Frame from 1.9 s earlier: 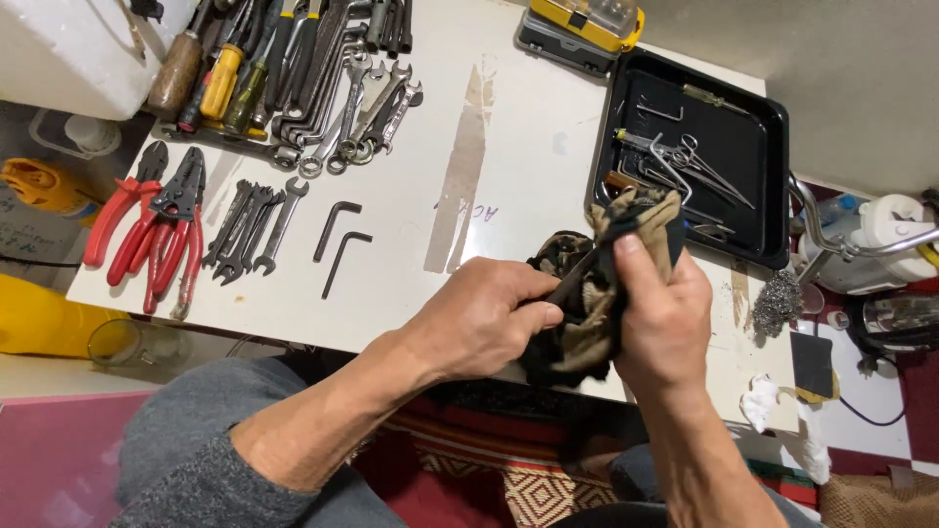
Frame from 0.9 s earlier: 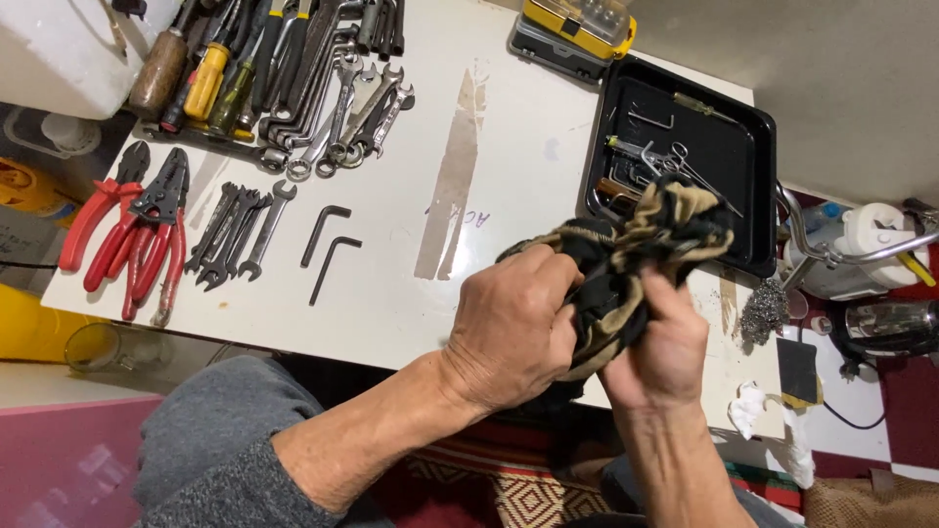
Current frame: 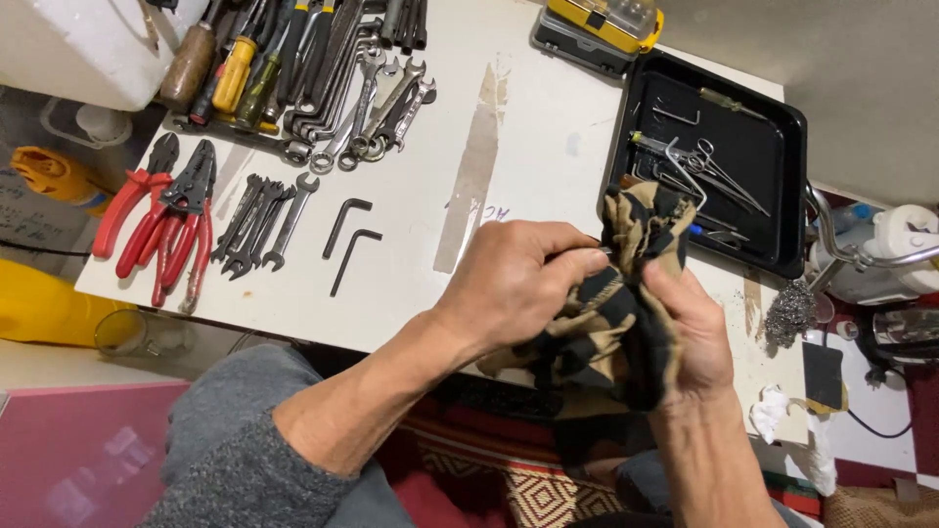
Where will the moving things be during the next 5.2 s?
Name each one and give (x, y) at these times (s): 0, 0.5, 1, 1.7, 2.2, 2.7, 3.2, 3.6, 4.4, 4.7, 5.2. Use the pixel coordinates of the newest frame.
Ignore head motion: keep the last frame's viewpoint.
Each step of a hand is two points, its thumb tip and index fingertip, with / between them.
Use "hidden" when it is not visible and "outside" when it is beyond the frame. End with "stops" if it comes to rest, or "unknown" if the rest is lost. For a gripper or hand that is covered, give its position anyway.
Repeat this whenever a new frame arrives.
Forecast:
black and tan striped cloth: (619, 305) (583, 297) (576, 297) (580, 304) (577, 374) (576, 300) (549, 385) (562, 386) (574, 360) (571, 371) (566, 366)
large dark hex key: (603, 251) hidden hidden hidden (579, 272) (580, 268) (581, 265) (582, 263) (571, 263) (563, 265) (551, 267)
left hand: (599, 261)/(604, 254) (554, 239)/(564, 248) (550, 221)/(543, 242) (554, 263)/(553, 273) (565, 270)/(596, 255) (548, 271)/(548, 284) (560, 276)/(573, 281) (568, 255)/(583, 260) (555, 245)/(571, 249) (567, 271)/(583, 275) (539, 228)/(541, 248)
right hand: (646, 264)/(626, 245) (586, 281)/(581, 263) (571, 315)/(578, 288) (569, 310)/(581, 289) (606, 298)/(588, 293) (573, 319)/(570, 285) (575, 321)/(564, 330) (600, 317)/(562, 272) (585, 328)/(564, 324) (588, 313)/(563, 319) (566, 340)/(549, 352)

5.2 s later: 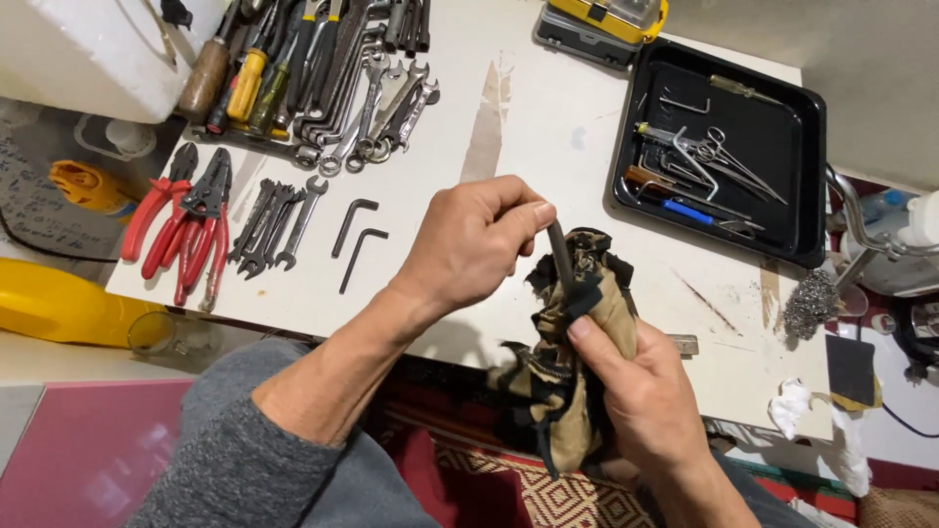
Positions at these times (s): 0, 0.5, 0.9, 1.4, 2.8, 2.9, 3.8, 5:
black and tan striped cloth: (578, 352) (580, 323) (575, 323) (561, 324) (578, 355) (568, 354) (691, 226) (652, 286)
large dark hex key: (559, 252) (556, 242) (554, 233) (551, 222) (581, 208) (574, 207) (615, 230) (631, 245)
left hand: (545, 213)/(549, 234) (553, 238)/(555, 256) (557, 237)/(562, 259) (528, 180)/(545, 191) (599, 238)/(606, 222) (587, 229)/(601, 216) (613, 246)/(627, 243) (616, 249)/(627, 255)
right hand: (577, 326)/(561, 339) (569, 303)/(557, 314) (565, 295)/(557, 304) (579, 306)/(567, 311) (631, 261)/(583, 274) (624, 260)/(582, 254) (699, 265)/(715, 235) (687, 235)/(668, 231)

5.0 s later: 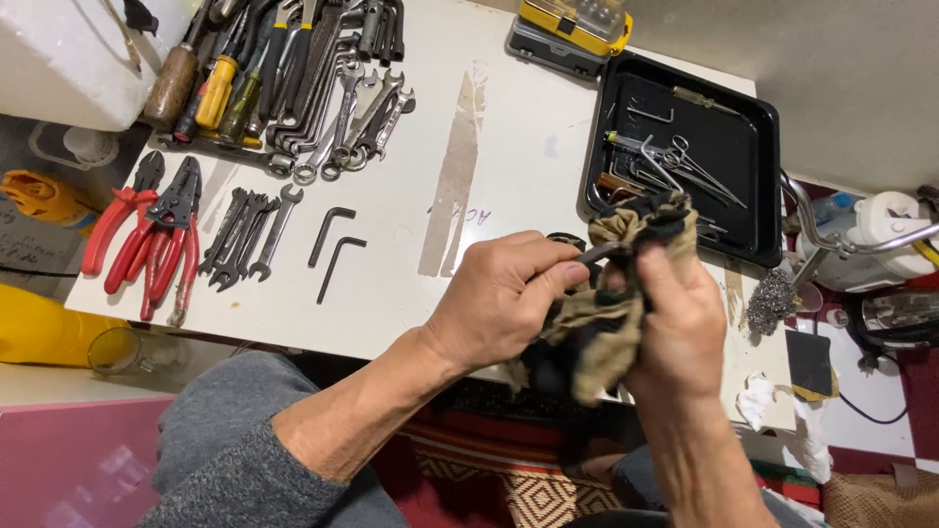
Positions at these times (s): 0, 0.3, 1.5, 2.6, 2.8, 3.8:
black and tan striped cloth: (613, 293) (630, 278) (619, 292) (631, 274) (633, 266) (654, 279)
large dark hex key: (593, 255) (585, 243) (581, 268) (592, 272) (608, 288) (597, 261)
left hand: (579, 260)/(590, 264) (571, 252)/(582, 257) (567, 279)/(554, 295) (575, 265)/(603, 292) (585, 280)/(602, 323) (569, 258)/(592, 295)
right hand: (644, 244)/(627, 240) (711, 245)/(659, 216) (617, 266)/(619, 251) (625, 251)/(641, 246) (615, 249)/(631, 243) (736, 229)/(663, 221)

